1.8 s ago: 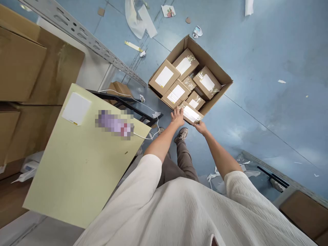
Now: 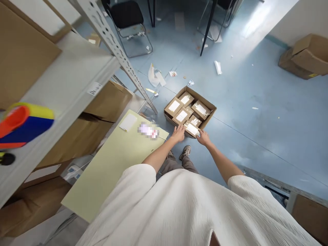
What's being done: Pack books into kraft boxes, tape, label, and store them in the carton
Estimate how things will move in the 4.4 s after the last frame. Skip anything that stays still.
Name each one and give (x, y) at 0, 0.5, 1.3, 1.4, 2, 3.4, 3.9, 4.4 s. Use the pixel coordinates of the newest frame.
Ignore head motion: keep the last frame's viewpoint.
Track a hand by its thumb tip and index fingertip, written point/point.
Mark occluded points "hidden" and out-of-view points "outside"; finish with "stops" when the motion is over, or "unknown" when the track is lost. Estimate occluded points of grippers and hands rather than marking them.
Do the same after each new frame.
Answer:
left hand: (183, 134)/(185, 126) (164, 140)/(162, 130) (147, 190)/(138, 184) (146, 197)/(137, 191) outside outside outside outside
right hand: (197, 135)/(197, 130) (178, 128)/(175, 123) (150, 164)/(144, 162) (148, 171)/(143, 169) (136, 229)/(132, 227) outside outside outside

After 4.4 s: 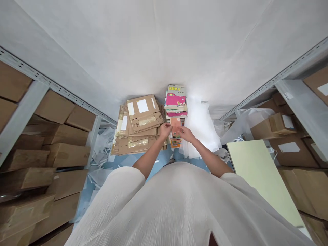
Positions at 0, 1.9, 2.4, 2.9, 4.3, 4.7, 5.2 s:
small salmon-pink book: (176, 126) (265, 177) (264, 176) (265, 177) (263, 168) (262, 169) (265, 167)
left hand: (172, 128)/(172, 125) (254, 175)/(253, 175) (252, 172)/(255, 174) (250, 174)/(254, 176) (251, 166)/(252, 166) (248, 169)/(251, 167) (256, 162)/(254, 162)
right hand: (179, 132)/(176, 128) (253, 183)/(252, 181) (257, 181)/(255, 180) unknown

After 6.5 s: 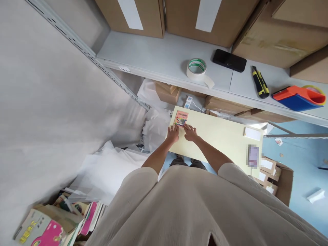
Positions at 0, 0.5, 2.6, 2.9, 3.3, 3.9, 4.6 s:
orange and blue tape dispenser: (299, 98) (299, 98) (258, 131) (237, 148) (238, 149) (241, 151) (243, 154)
left hand: (178, 136)/(180, 125) (178, 135)/(179, 124) (207, 146)/(207, 136) (202, 146)/(203, 139) (201, 148)/(202, 142) (206, 152)/(207, 146) (179, 166)/(177, 158)
right hand: (185, 136)/(182, 125) (186, 136)/(183, 124) (255, 140)/(255, 133) (233, 154)/(233, 149) (234, 154)/(234, 152) (244, 155)/(242, 151) (208, 150)/(204, 148)

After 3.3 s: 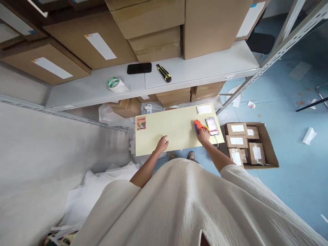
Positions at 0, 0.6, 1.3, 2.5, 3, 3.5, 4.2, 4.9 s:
thin white foam wrapping sheet: hidden hidden hidden (127, 197) (124, 194) (132, 173) (169, 141) (167, 137)
left hand: (167, 141)/(168, 136) (171, 142)/(172, 137) (152, 164)/(150, 158) (135, 200)/(134, 193) (133, 194)/(132, 187) (141, 180)/(141, 172) (162, 150)/(160, 142) (163, 149)/(162, 142)
right hand: (198, 133)/(199, 131) (202, 129)/(201, 127) (169, 140)/(168, 140) (138, 184)/(137, 183) (138, 177)/(137, 177) (151, 160)/(149, 157) (182, 131)/(179, 130) (181, 137)/(178, 135)

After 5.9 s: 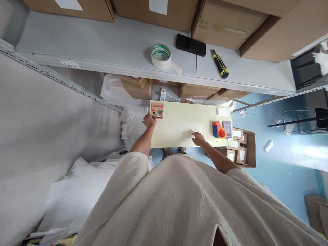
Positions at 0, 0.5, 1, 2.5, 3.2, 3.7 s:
small salmon-pink book: (157, 111) (158, 111) (160, 110) (185, 129) stops
thin white foam wrapping sheet: (182, 132) (182, 132) (182, 132) (195, 133) (189, 125) (188, 126)
left hand: (154, 117)/(152, 116) (154, 117)/(150, 114) (156, 117)/(155, 115) (180, 138)/(180, 137) (181, 140)/(182, 134) (182, 137)/(185, 132)
right hand: (193, 139)/(191, 135) (194, 140)/(191, 136) (195, 143)/(193, 135) (198, 137)/(200, 135) (186, 136)/(185, 131) (184, 139)/(181, 132)

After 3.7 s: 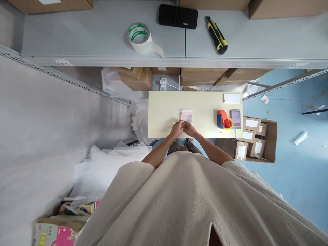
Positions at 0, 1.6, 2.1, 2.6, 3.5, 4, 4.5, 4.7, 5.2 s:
small salmon-pink book: (186, 118) (179, 118) (183, 120) (189, 118) (179, 117) (177, 115) (160, 104) (157, 103) (156, 103)
thin white foam wrapping sheet: (187, 116) (180, 119) (183, 119) (189, 118) (180, 117) (178, 115) (163, 105) (160, 103) (159, 103)
left hand: (182, 128)/(185, 123) (174, 122)/(175, 122) (179, 126)/(179, 121) (186, 124)/(186, 121) (176, 122)/(173, 117) (173, 124)/(172, 118) (160, 117)/(161, 111) stops
right hand: (184, 130)/(181, 122) (180, 120)/(179, 122) (189, 123)/(189, 120) (193, 116)/(193, 117) (185, 123)/(185, 120) (182, 122)/(182, 120) (165, 111)/(165, 109) (163, 110)/(163, 108) (167, 111)/(167, 110)

